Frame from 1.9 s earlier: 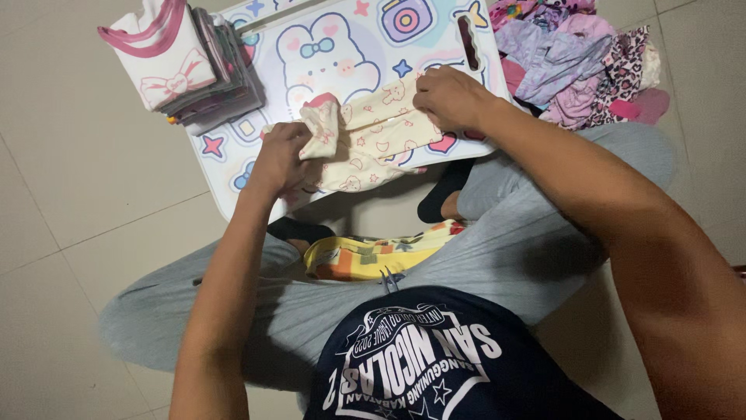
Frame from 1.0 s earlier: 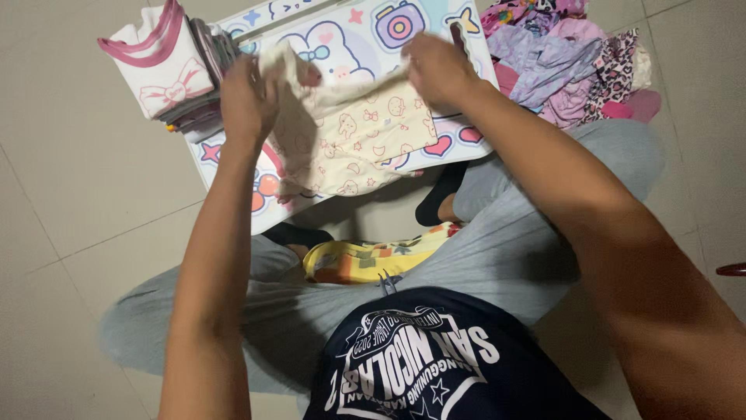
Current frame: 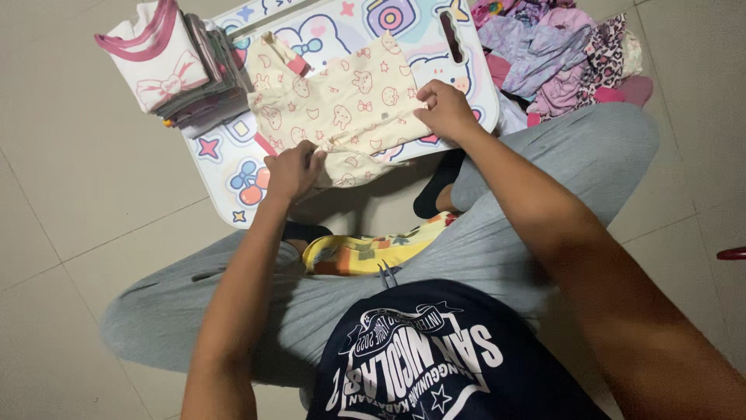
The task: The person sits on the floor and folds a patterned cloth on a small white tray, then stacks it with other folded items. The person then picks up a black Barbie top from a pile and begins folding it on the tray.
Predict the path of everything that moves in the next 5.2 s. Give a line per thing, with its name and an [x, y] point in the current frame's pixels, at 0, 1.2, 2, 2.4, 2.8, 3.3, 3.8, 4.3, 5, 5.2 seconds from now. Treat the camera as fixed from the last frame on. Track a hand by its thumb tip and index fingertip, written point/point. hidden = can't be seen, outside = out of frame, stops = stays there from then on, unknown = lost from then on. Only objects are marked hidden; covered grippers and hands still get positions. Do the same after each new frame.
cream bunny-print shirt with pink cuffs: [340, 117] [342, 115] [338, 125] [334, 121] [339, 121] [340, 128] [348, 139] [353, 137] [342, 135] [341, 136]
left hand: [323, 154]/[315, 154] [381, 184]/[379, 142] [289, 113]/[266, 94] [279, 100]/[249, 104] [286, 91]/[270, 95] [282, 126]/[287, 117] [304, 157]/[295, 139] [287, 147]/[295, 132] [273, 165]/[274, 129] [275, 161]/[277, 120]
right hand: [417, 116]/[421, 101] [407, 157]/[424, 106] [377, 81]/[356, 49] [377, 60]/[368, 62] [373, 70]/[370, 55] [403, 90]/[395, 87] [419, 117]/[412, 116] [413, 122]/[416, 119] [351, 127]/[340, 94] [349, 123]/[341, 81]

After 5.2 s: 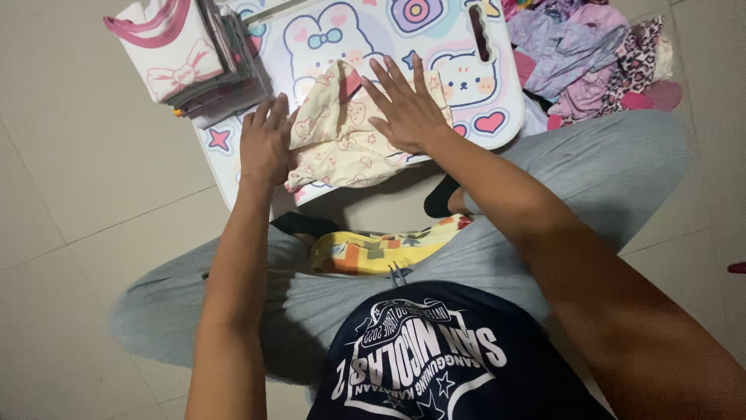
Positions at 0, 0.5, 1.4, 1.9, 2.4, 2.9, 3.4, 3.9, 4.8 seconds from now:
left hand: [292, 155]/[296, 113] [286, 133]/[287, 113] [340, 158]/[328, 155] [347, 144]/[332, 149] [333, 144]/[335, 127] [342, 147]/[343, 134] [366, 131]/[371, 99] [386, 118]/[367, 83] [420, 82]/[420, 78]
right hand: [370, 120]/[364, 76] [364, 131]/[352, 107] [352, 119]/[341, 94] [389, 117]/[390, 76] [362, 138]/[354, 125] [368, 146]/[355, 133] [385, 105]/[390, 66] [404, 80]/[405, 44] [399, 160]/[391, 130]

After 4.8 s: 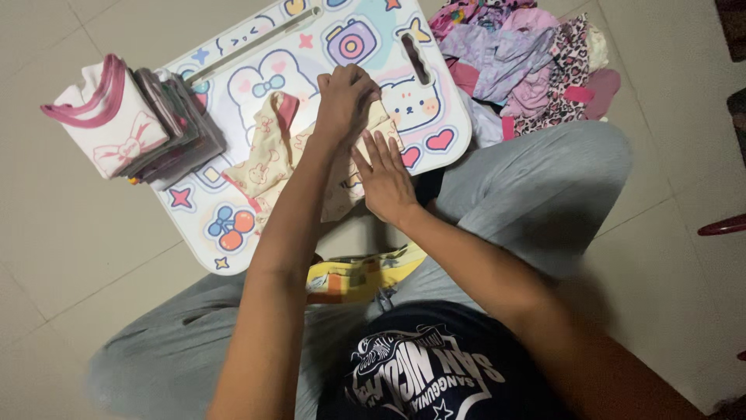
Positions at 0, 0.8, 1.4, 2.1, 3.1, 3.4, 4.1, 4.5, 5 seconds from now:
cream bunny-print shirt with pink cuffs: [317, 161] [311, 156] [311, 159] [313, 156] [324, 155] [312, 162] [307, 168] stops
left hand: [378, 98]/[376, 94] [373, 139]/[376, 122] [375, 134]/[372, 128] [376, 133]/[372, 123] [306, 138]/[291, 104] [221, 181]/[218, 166] [241, 181]/[224, 161] [257, 183]/[227, 159] [240, 179]/[218, 160]
right hand: [369, 178]/[356, 148] [388, 133]/[392, 125] [388, 135]/[398, 123] [387, 126]/[394, 126] [348, 138]/[341, 95] [334, 141]/[331, 103] [262, 118]/[257, 73] [248, 79]/[243, 64] [258, 62]/[252, 45]

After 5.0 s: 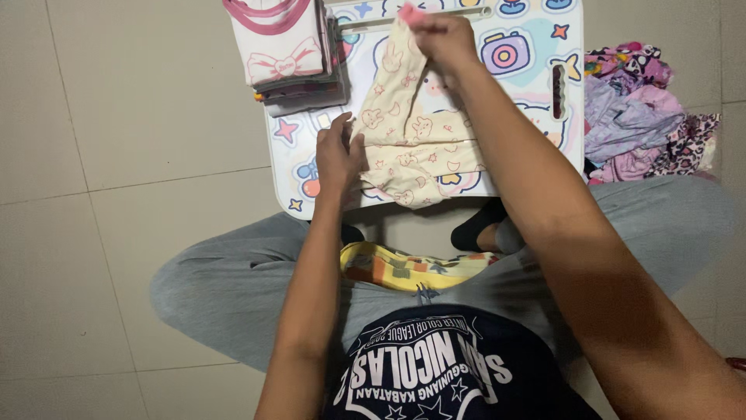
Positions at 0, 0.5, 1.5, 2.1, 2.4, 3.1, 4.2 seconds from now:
left hand: [359, 137]/[348, 113] [361, 179]/[370, 153] [373, 169]/[377, 158] [380, 172]/[392, 158] [379, 179]/[393, 167] [414, 171]/[424, 154] [386, 208]/[382, 170]
right hand: [416, 41]/[416, 25] [427, 189]/[443, 179] [476, 187]/[473, 171] [483, 145]/[504, 116] [486, 145]/[509, 114] [442, 155]/[430, 138] [471, 171]/[461, 139]

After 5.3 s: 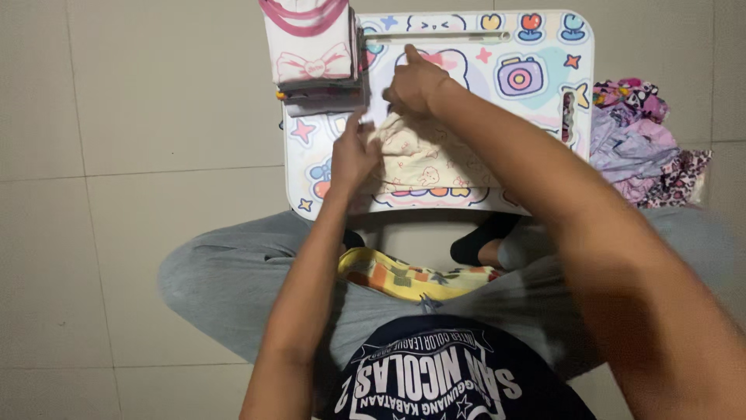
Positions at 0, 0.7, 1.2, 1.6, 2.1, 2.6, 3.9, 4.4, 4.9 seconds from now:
left hand: [379, 142]/[365, 109] [382, 158]/[380, 138] [378, 161]/[380, 150] [392, 156]/[390, 134] [387, 140]/[384, 124] [384, 143]/[379, 125] [420, 153]/[423, 139] [441, 158]/[444, 131] [399, 140]/[395, 115]
right hand: [397, 111]/[394, 104] [429, 136]/[430, 128] [457, 145]/[437, 130] [415, 103]/[407, 88] [456, 114]/[465, 102] [478, 129]/[482, 116] [509, 124]/[510, 116] [493, 123]/[498, 116] [490, 124]/[500, 112]

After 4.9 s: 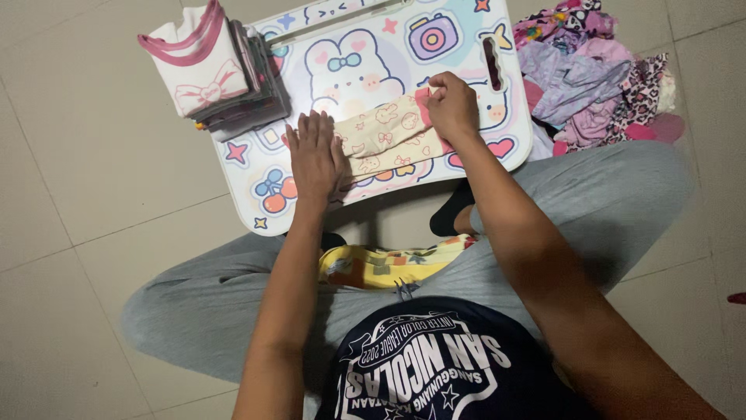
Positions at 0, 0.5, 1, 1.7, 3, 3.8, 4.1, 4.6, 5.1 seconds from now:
cream bunny-print shirt with pink cuffs: [375, 142] [378, 143] [374, 142] [378, 143] [360, 159] [371, 151] [371, 154] [370, 155] [363, 159]
left hand: [336, 140]/[326, 115] [339, 139]/[323, 114] [373, 134]/[371, 103] [366, 141]/[355, 104] [277, 170]/[260, 146] [310, 188]/[305, 177] [294, 181]/[294, 166] [313, 166]/[292, 141] [364, 161]/[355, 125]
right hand: [425, 101]/[434, 86] [434, 99]/[440, 80] [409, 111]/[395, 86] [399, 119]/[403, 79] [398, 138]/[398, 100] [311, 184]/[298, 154] [313, 188]/[299, 156] [321, 184]/[299, 153] [373, 142]/[374, 109]

